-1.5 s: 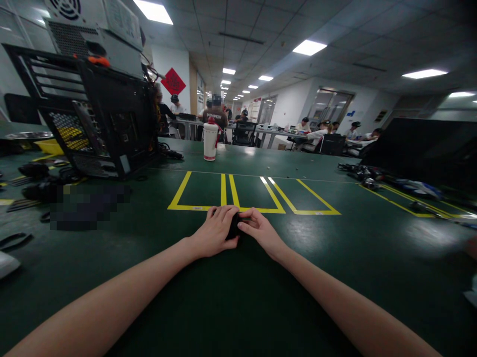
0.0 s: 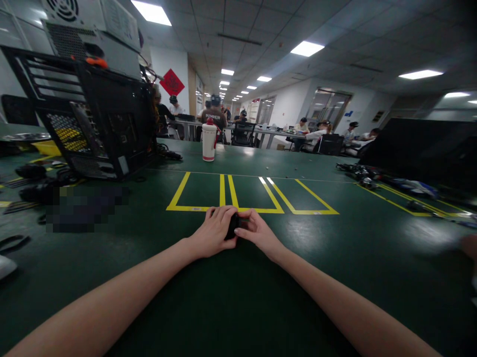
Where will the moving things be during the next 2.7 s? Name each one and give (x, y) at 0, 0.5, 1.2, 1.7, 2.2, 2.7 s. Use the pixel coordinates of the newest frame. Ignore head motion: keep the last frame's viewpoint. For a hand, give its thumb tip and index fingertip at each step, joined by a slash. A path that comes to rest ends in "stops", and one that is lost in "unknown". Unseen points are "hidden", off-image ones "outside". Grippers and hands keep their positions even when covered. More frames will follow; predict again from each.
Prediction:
black computer mouse: (233, 226) (233, 227) (233, 226) (233, 226) (234, 223) (226, 218)
left hand: (236, 238)/(240, 212) (236, 238)/(241, 213) (236, 237)/(241, 212) (236, 237)/(240, 212) (236, 233)/(237, 211) (233, 224)/(228, 207)

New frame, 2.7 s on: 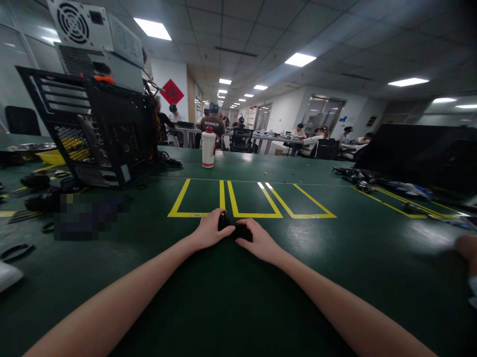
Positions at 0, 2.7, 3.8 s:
right hand: (239, 242)/(237, 224) outside/(206, 327) (239, 229)/(237, 216)

